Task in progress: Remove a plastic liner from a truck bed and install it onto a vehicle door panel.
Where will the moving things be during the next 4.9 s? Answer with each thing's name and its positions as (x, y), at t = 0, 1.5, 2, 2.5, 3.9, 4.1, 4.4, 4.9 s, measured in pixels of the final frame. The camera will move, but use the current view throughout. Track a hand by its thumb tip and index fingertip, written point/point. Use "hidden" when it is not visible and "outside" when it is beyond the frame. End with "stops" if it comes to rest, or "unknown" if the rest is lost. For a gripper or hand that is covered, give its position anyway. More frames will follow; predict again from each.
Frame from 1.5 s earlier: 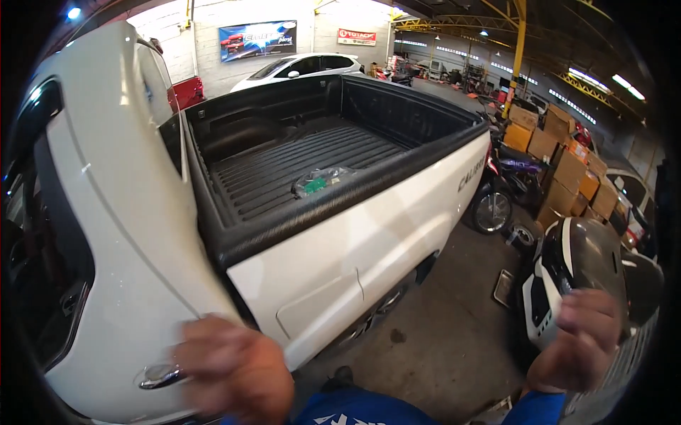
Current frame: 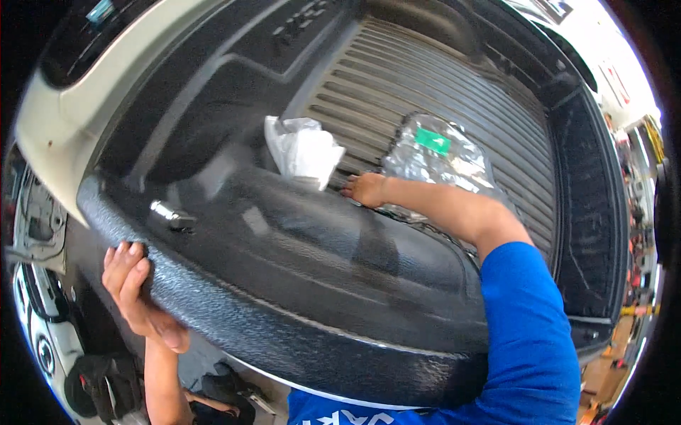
clear plastic door liner with black sealant edge and green tape: (442, 170) (442, 170) (442, 170) (503, 210) (67, 78) hidden (79, 374) (68, 351)
left hand: (175, 346)/(138, 259) (414, 196)/(438, 176) (450, 195)/(494, 157) (386, 165)/(415, 120) unknown
right hand: (358, 198)/(345, 192) (548, 180)/(548, 178) (428, 197)/(446, 194) (481, 191)/(483, 183) unknown

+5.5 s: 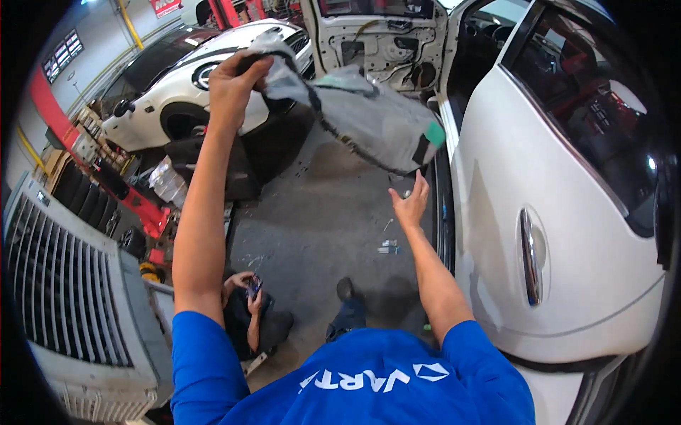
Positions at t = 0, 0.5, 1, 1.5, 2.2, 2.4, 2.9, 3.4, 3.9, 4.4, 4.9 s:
clear plastic door liner with black sealant edge and green tape: (356, 115) (312, 93) (329, 104) (310, 94) (335, 41) (342, 30) (357, 17) (340, 13) (357, 66) (361, 87) (342, 108)
left hand: (269, 60)/(267, 59) (293, 59)/(290, 57) (314, 76)/(314, 70) (289, 47)/(288, 44) (262, 33)/(262, 33) (271, 26)/(272, 26) (293, 11)/(295, 13) (279, 18)/(279, 18) (307, 56)/(308, 54) (352, 81)/(357, 77) (330, 114)/(338, 108)
right hand: (392, 189)/(420, 171) (372, 136)/(395, 126) (347, 123)/(350, 105) (356, 125)/(359, 120) (402, 57)/(401, 51) (420, 29)/(418, 27) outside outside (456, 78)/(452, 75) (361, 88)/(373, 84) (342, 82)/(343, 78)

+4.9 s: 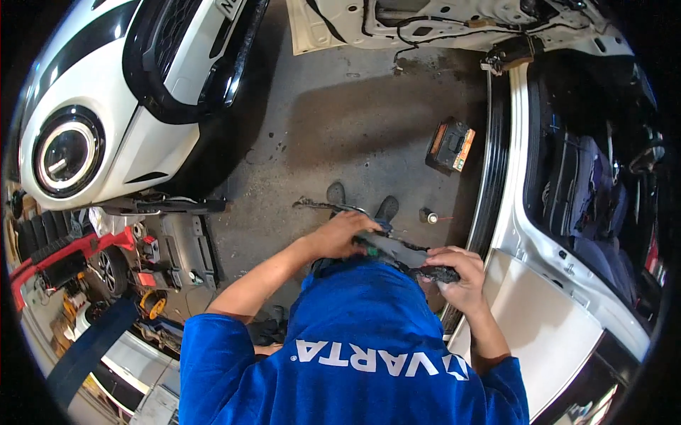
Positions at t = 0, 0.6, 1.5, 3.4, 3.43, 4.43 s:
clear plastic door liner with black sealant edge and green tape: (392, 248) (392, 196) hidden hidden hidden hidden
left hand: (364, 254)/(379, 229) (315, 219)/(320, 185) unknown
right hand: (421, 275)/(429, 256) (492, 154)/(492, 134) unknown

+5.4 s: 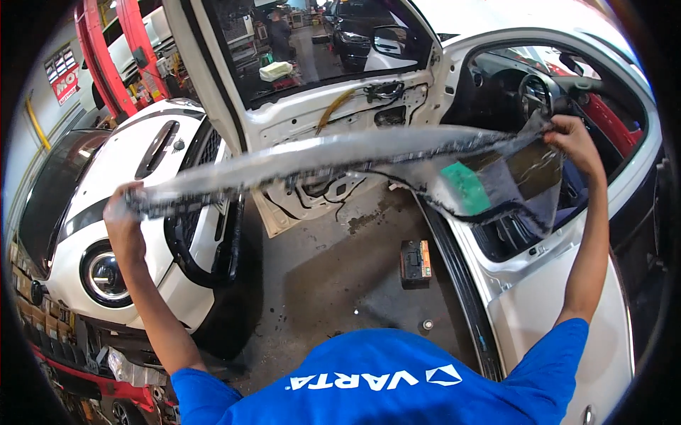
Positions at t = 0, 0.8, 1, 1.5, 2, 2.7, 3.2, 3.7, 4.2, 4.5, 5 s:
clear plastic door liner with black sealant edge and green tape: (362, 161) (368, 211) (360, 194) (324, 215) (317, 229) (335, 196) (319, 240) (317, 256) (296, 239) (275, 230) (286, 247)
black door wire with white connector: (338, 212) (338, 212) (338, 212) (338, 212) (338, 212) (338, 212) (338, 212) (338, 212) (338, 212) (335, 212) (354, 215)
left hand: (140, 201)/(141, 184) (243, 224)/(243, 216) (252, 214)/(253, 207) (262, 238)/(259, 233) (293, 229)/(290, 222) (327, 253)/(321, 251) (293, 275)/(307, 268) (276, 272)/(280, 269) (257, 249)/(254, 249) (259, 255)/(257, 262) (269, 275)/(264, 275)
right hand: (547, 139)/(548, 137) (465, 167)/(466, 162) (456, 161)/(456, 154) (449, 206)/(444, 203) (423, 224)/(417, 212) (347, 236)/(332, 224) (337, 267)/(313, 250) (337, 278)/(319, 275) (347, 291)/(328, 292) (345, 210)/(344, 201) (355, 212)/(355, 207)

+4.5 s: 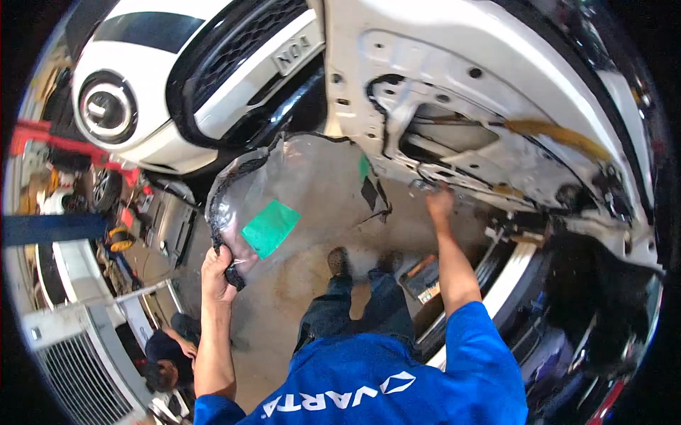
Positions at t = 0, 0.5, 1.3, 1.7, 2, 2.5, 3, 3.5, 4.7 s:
clear plastic door liner with black sealant edge and green tape: (293, 197) (293, 222) (290, 253) (318, 244) (334, 231) (361, 232) (381, 240) (351, 252) (373, 342)
black door wire with white connector: (419, 181) (435, 193) (420, 184) (427, 192) stops
left hand: (224, 246)/(238, 222) (226, 272)/(234, 243) (237, 298)/(244, 272) (263, 271)/(270, 251) (287, 254)/(285, 227) (318, 236)/(322, 217) (322, 239)/(342, 237) (289, 269)/(319, 259) (294, 341)/(273, 324)
right hand: (429, 192)/(438, 181) (440, 191)/(446, 186) (416, 187)/(410, 186) (417, 207)/(412, 201) (411, 200)/(405, 196) (403, 206)/(399, 201) (402, 282)/(403, 283) (375, 269)/(357, 259) (300, 338)/(316, 309)

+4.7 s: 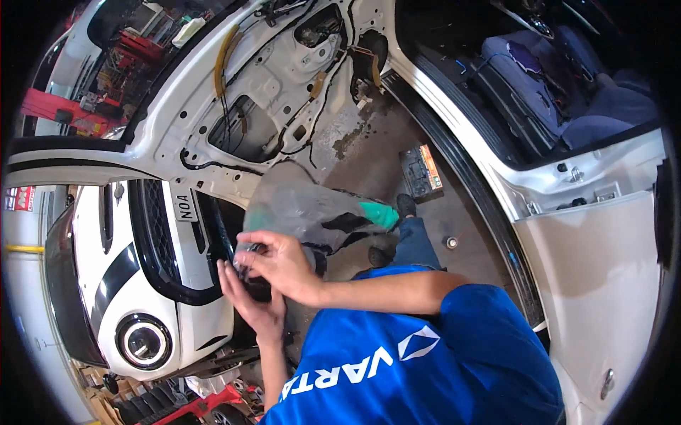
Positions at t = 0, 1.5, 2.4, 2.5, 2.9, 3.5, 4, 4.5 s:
clear plastic door liner with black sealant edge and green tape: (303, 218) (308, 227) (238, 196) (235, 199) (225, 230) (217, 207) (262, 190) (325, 187)
left hand: (278, 278)/(225, 266) (244, 218)/(242, 206) (156, 204)/(153, 193) (148, 212)/(146, 202) (129, 229)/(126, 221) (123, 223)/(120, 215) (173, 249)/(163, 233) (242, 251)/(240, 246)
right hand: (240, 255)/(237, 238) (350, 192)/(354, 160) (352, 209)/(355, 170) (335, 206)/(338, 172) (303, 269)/(322, 228) (325, 221)/(322, 192) (423, 77)/(416, 70) (462, 83)/(456, 75)

